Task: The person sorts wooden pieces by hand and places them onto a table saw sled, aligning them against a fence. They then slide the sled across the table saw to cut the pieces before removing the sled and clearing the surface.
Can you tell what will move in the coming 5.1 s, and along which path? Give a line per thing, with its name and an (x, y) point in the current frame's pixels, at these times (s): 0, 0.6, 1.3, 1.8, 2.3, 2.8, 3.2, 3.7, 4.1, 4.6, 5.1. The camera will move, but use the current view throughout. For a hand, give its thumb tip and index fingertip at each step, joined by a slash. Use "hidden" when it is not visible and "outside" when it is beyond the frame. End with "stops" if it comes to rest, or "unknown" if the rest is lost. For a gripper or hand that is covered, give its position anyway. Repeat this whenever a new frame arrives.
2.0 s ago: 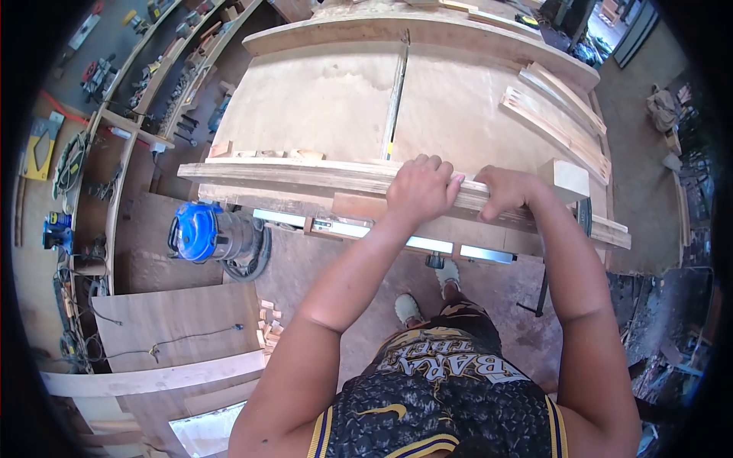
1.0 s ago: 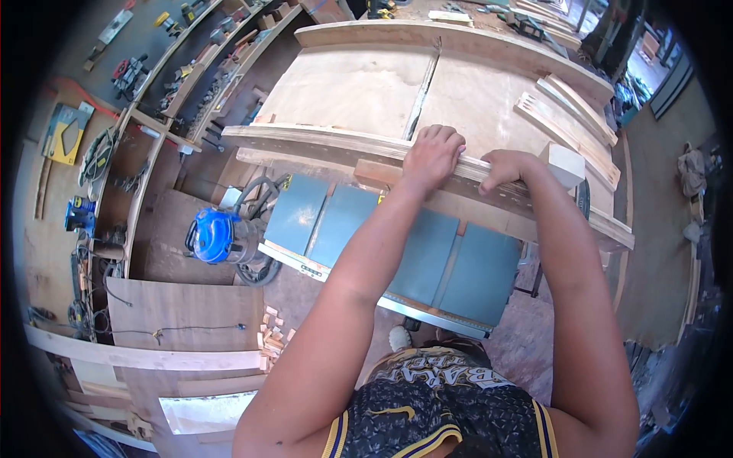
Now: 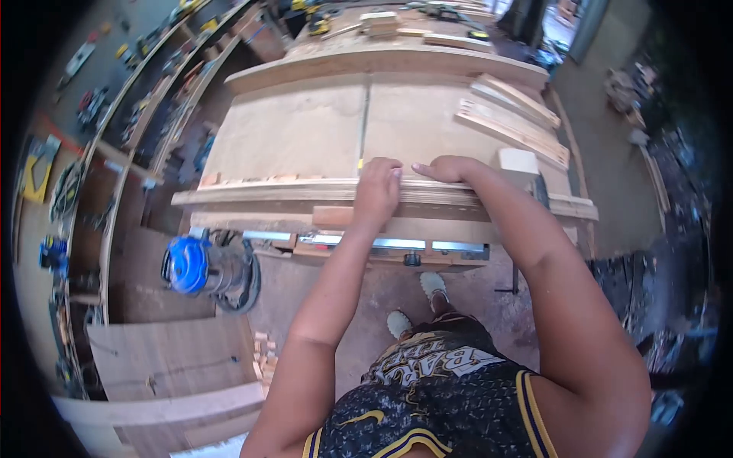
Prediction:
plywood crosscut sled: (378, 137) (424, 133) (435, 127) (376, 135) (360, 131) (363, 122) (392, 121) (423, 123) (379, 121) (367, 119) (373, 119)
wooden slat with pocket holes: (429, 173) (504, 105) (511, 102) stops
wooden slat with pocket holes: (515, 126) (515, 126) (501, 119) (416, 90) (397, 174) (382, 178) (394, 178) (406, 178) (398, 177) (402, 174) (408, 169)
left hand: (399, 169)/(401, 166) (411, 177)/(402, 180) (413, 169)/(405, 171) (409, 177)/(401, 177) (405, 183)/(398, 178) (405, 177)/(400, 173) (403, 176)/(399, 173) (399, 158)/(396, 155) (405, 170)/(399, 162) (415, 164)/(406, 163) (416, 158)/(407, 161)
right hand: (419, 177)/(432, 177) (528, 113)/(530, 103) (517, 133)/(521, 125) (436, 89)/(429, 84) (400, 171)/(398, 170) (394, 172)/(392, 171) (396, 168)/(405, 176) (426, 193)/(431, 170) (438, 190)/(435, 166) (441, 191)/(433, 171) (443, 190)/(432, 171)

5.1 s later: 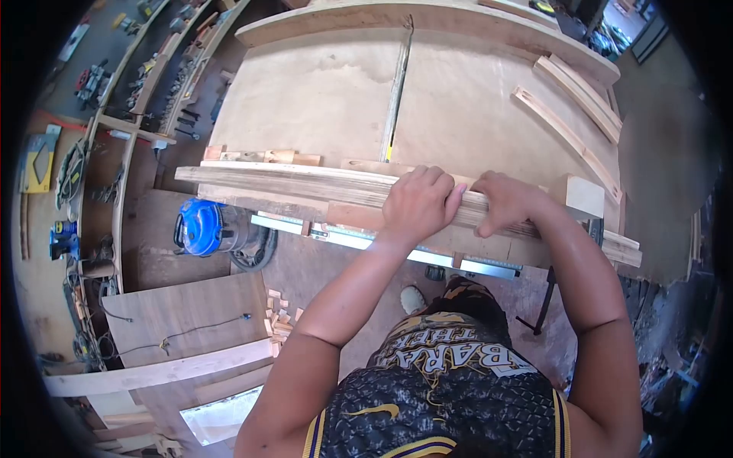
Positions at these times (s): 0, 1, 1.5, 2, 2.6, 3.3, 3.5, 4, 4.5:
plywood crosscut sled: (407, 114) (437, 134) (388, 142) (443, 174) (501, 144) (464, 153) (434, 159) (376, 132) (389, 102)
wooden slat with pocket holes: (447, 180) hidden hidden (468, 185) (591, 112) (592, 108) stops
wooden slat with pocket holes: (570, 137) (570, 137) (570, 137) (570, 137) (570, 137) (574, 87) (560, 49) (482, 148) (476, 169)
left hand: (459, 188)/(446, 190) (473, 196)/(472, 191) (433, 229)/(440, 217) (426, 218)/(434, 212) (468, 214)/(460, 213) (467, 216)/(456, 214) (464, 224)/(454, 219) (448, 234)/(449, 221) (451, 229)/(455, 212)
right hand: (484, 233)/(476, 195) (486, 243)/(485, 209) (444, 275)/(446, 226) (466, 205)/(478, 188) (609, 135)/(611, 126) (620, 137)/(599, 130) (612, 92)/(579, 90) (484, 173)/(475, 148) (484, 178)/(473, 160)

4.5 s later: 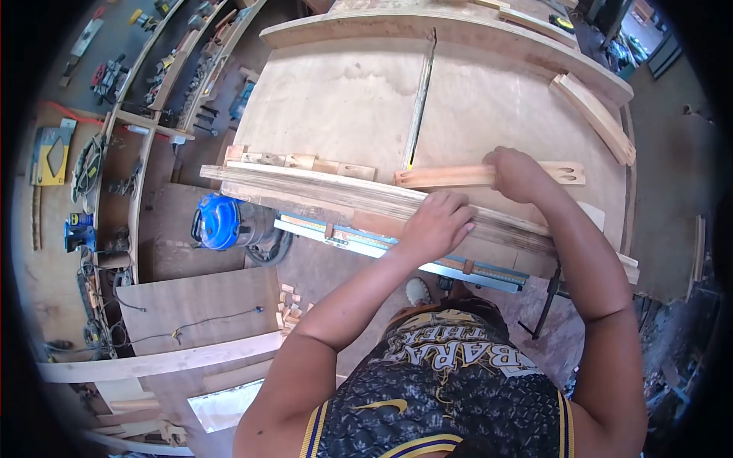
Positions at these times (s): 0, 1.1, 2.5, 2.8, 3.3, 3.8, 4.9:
plywood crosscut sled: (421, 117) (454, 158) (426, 119) (429, 117) (434, 100) (433, 92) (433, 107)
wooden slat with pocket holes: (490, 175) (473, 193) (448, 185) (454, 181) hidden hidden hidden
left hand: (470, 227)/(474, 212) (466, 199)/(463, 200) (485, 201)/(471, 202) (488, 197)/(472, 200) (493, 200)/(479, 201) (497, 208)/(483, 201) (442, 267)/(445, 250)
right hand: (498, 184)/(489, 168) (467, 199)/(487, 206) (492, 239)/(494, 205) (495, 234)/(495, 202) (496, 242)/(502, 215) (494, 245)/(499, 216) (467, 224)/(491, 221)

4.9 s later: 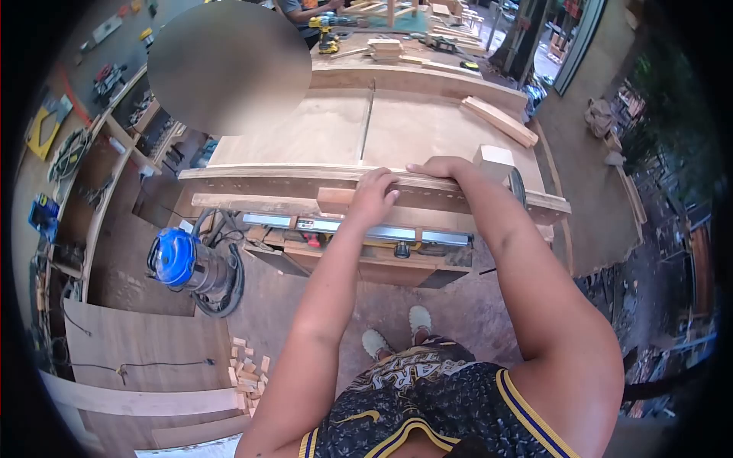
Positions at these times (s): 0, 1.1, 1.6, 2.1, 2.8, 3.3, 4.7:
plywood crosscut sled: (372, 137) (386, 151) stops
wooden slat with pocket holes: hidden (462, 104) (532, 131) (527, 141) (507, 110) (502, 114) (501, 116)
left hand: (397, 193)/(396, 179) (307, 260)/(320, 263) (326, 280)/(328, 285) (379, 342)/(370, 341) (455, 166)/(450, 165) stops
right hand: (408, 166)/(427, 177) (482, 141)/(485, 136) (544, 155)/(550, 155) (536, 157)/(538, 152) (520, 131)/(522, 121) (507, 125)/(511, 118) (507, 127)/(509, 121)

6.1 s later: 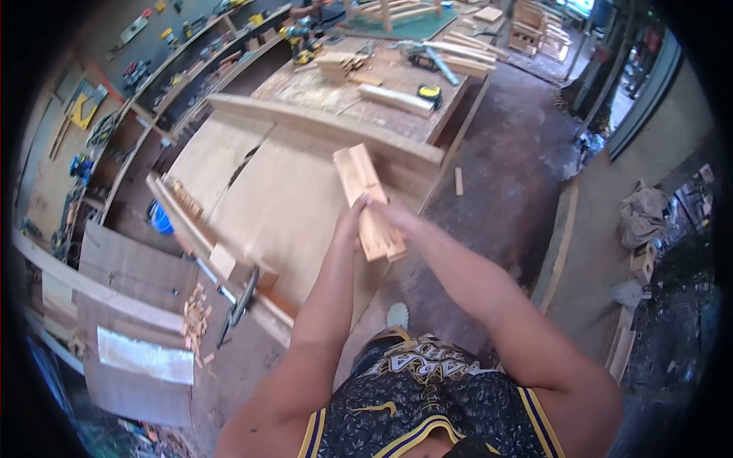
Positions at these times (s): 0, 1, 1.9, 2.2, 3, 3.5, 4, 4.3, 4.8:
wooden slat with pocket holes: (376, 204) (537, 109) (440, 80) (392, 96) (400, 97) (399, 97) (408, 83) (406, 79) (406, 74)
wooden slat with pocket holes: (362, 204) (532, 94) (417, 109) (391, 102) (394, 85) (394, 87) (405, 71) stops
left hand: (362, 196)/(371, 201) (542, 96)/(533, 95) (422, 97)/(416, 108) (389, 92)/(387, 101) (389, 74)/(389, 83) (390, 76)/(393, 86) (403, 61)/(407, 72) (399, 59)/(407, 68) (421, 72)/(406, 81)
right hand: (367, 198)/(371, 206) (544, 99)/(543, 92) (458, 69)/(448, 75) (398, 86)/(396, 93) (392, 70)/(390, 90) (393, 71)/(390, 92) (404, 62)/(397, 78) (422, 66)/(419, 67) (430, 66)/(422, 53)

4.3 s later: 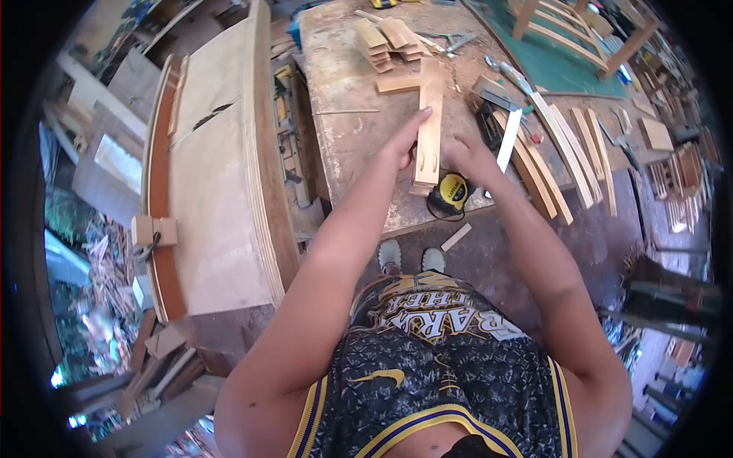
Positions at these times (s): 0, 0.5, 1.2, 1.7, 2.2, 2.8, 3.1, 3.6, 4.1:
small wooden offcuts: hidden hidden hidden hidden hidden hidden hidden (184, 94) (178, 81)
left hand: (427, 108)/(440, 124) (383, 184)/(376, 165) (222, 396)/(216, 388) (186, 366)/(185, 363) (168, 343)/(167, 340) (131, 162)/(133, 157) (139, 84)/(143, 78) (190, 56)/(198, 55) (184, 63)/(188, 64)
right hand: (444, 148)/(459, 136) (468, 152)/(477, 124) (183, 335)/(179, 328) (123, 209)/(123, 195) (151, 185)/(159, 175) (167, 117)/(178, 122) (170, 109)/(181, 106) (178, 101)/(180, 101) (174, 82)/(179, 84)

